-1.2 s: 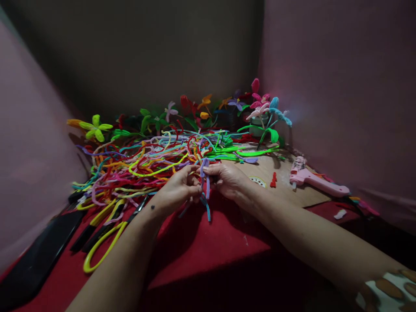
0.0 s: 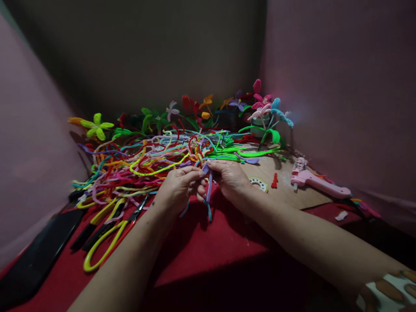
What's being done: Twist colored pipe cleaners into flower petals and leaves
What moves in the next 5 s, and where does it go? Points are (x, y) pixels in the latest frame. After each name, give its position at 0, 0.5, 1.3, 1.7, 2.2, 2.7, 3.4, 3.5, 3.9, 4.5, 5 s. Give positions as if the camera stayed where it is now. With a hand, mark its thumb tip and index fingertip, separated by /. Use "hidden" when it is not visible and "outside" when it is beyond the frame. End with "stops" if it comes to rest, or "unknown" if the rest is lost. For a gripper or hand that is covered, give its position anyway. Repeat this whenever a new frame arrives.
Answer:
purple pipe cleaner petal: (207, 170) (199, 161) (193, 163) (194, 164) (194, 165) (195, 165) (199, 165) (202, 166) (204, 169) (205, 170) (206, 173)
left hand: (205, 175)/(205, 176) (198, 169)/(198, 169) (200, 173)/(198, 171) (198, 176)/(199, 172) (199, 176)/(199, 174) (201, 175)/(198, 170) (207, 176)/(206, 171) (210, 176)/(209, 174) (206, 179)/(201, 183) (202, 173)/(199, 167) (208, 180)/(204, 188)
right hand: (206, 162)/(208, 169) (196, 179)/(203, 180) (202, 163)/(205, 166) (204, 166)/(205, 168) (205, 169)/(204, 170) (201, 173)/(199, 177) (203, 161)/(202, 166) (203, 162)/(201, 166) (204, 163)/(206, 167) (203, 163)/(207, 167) (205, 164)/(210, 170)

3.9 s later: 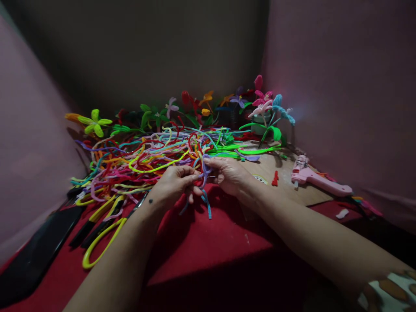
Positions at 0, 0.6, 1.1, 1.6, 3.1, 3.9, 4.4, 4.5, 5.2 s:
purple pipe cleaner petal: (205, 166) (205, 168) (206, 170) (205, 170) (207, 169) (199, 163) (197, 164) (197, 168) (191, 172)
left hand: (206, 176)/(202, 180) (202, 170)/(199, 164) (208, 177)/(204, 186) (207, 177)/(201, 183) (210, 177)/(202, 186) (207, 170)/(201, 179) (193, 161)/(193, 156) (196, 164)/(197, 162) (191, 169)/(190, 174)
right hand: (204, 160)/(206, 164) (204, 160)/(207, 164) (206, 161)/(210, 167) (206, 159)/(209, 164) (205, 158)/(209, 164) (202, 160)/(200, 171) (194, 169)/(194, 177) (192, 173)/(194, 183) (189, 181)/(193, 189)

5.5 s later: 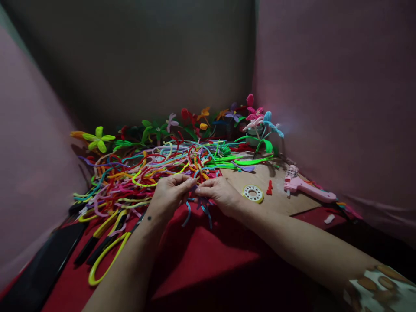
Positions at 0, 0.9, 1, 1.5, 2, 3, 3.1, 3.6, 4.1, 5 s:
purple pipe cleaner petal: (196, 184) (196, 184) (196, 183) (200, 176) (200, 177) (197, 178) (197, 179) (197, 178) (197, 176) (200, 180)
left hand: (197, 179)/(195, 188) (198, 180)/(188, 191) (198, 178)/(192, 187) (206, 186)/(203, 180) (204, 187)/(202, 184) (201, 188)/(196, 189) (201, 187)/(194, 183) (201, 187)/(194, 178) (202, 184)/(200, 185) (204, 187)/(201, 189)
right hand: (192, 191)/(196, 199) (195, 194)/(198, 198) (196, 189)/(198, 193) (201, 183)/(203, 187) (202, 181)/(205, 183) (200, 186)/(201, 186) (200, 186)/(201, 187) (200, 186)/(199, 187) (201, 185)/(202, 183) (206, 186)/(205, 189)

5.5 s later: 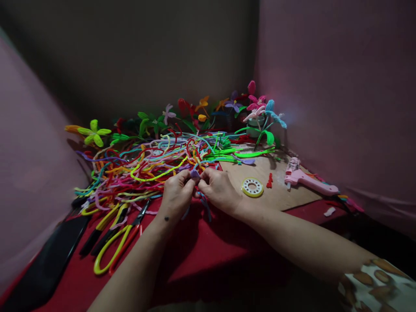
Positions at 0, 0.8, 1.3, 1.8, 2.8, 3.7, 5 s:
purple pipe cleaner petal: (195, 175) (191, 175) (193, 176) (191, 177) (195, 182) (203, 171) (213, 161)
left hand: (198, 179)/(198, 184) (200, 179)/(197, 182) (199, 178)/(197, 176) (197, 178)/(194, 181) (197, 175)/(194, 182) (200, 180)/(199, 186) (219, 185)/(210, 195)
right hand: (201, 180)/(201, 185) (197, 184)/(198, 183) (194, 185)/(199, 187) (194, 189)/(196, 191) (195, 188)/(202, 193) (202, 176)/(208, 182) (209, 164)/(211, 171)

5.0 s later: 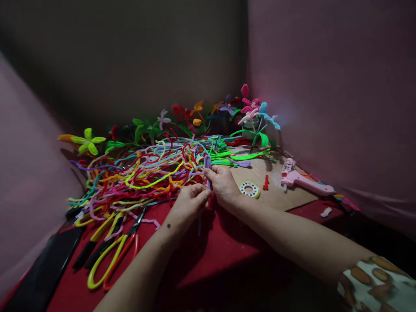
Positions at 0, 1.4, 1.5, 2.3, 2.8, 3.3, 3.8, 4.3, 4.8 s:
purple pipe cleaner petal: (208, 166) (206, 168) (203, 168) (188, 179) (189, 185) (189, 185) (190, 185) (191, 180) (198, 175)
left hand: (214, 190)/(206, 201) (212, 189)/(207, 191) (209, 188)/(203, 188) (190, 179)/(192, 174) (190, 179)/(189, 185) (189, 178)/(188, 180) (192, 181)/(187, 189) (194, 180)/(191, 188) (198, 190)/(197, 194)
right hand: (204, 169)/(207, 176) (200, 170)/(206, 176) (199, 171)/(205, 178) (190, 190)/(196, 194) (189, 196)/(191, 198) (188, 192)/(194, 197) (189, 194)/(194, 198) (191, 188)/(197, 194) (198, 180)/(201, 187)

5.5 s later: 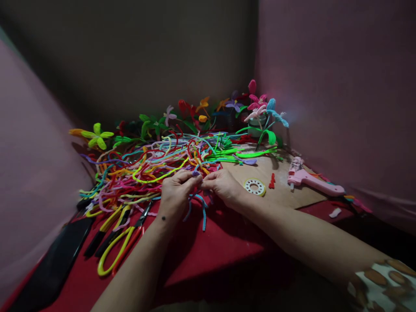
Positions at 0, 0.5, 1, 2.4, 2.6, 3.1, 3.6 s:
purple pipe cleaner petal: (197, 175) (203, 170) (204, 169) (208, 175) (206, 178) (213, 173) (207, 172)
left hand: (201, 178)/(202, 180) (187, 167)/(189, 168) (200, 179)/(198, 182) (202, 180)/(199, 184) (202, 181)/(199, 187) (204, 182)/(205, 185) (197, 178)/(198, 181)
right hand: (201, 187)/(203, 191) (201, 176)/(204, 183) (203, 176)/(206, 178) (203, 183)/(204, 186) (204, 185)/(205, 188) (205, 180)/(212, 183) (203, 177)/(202, 180)

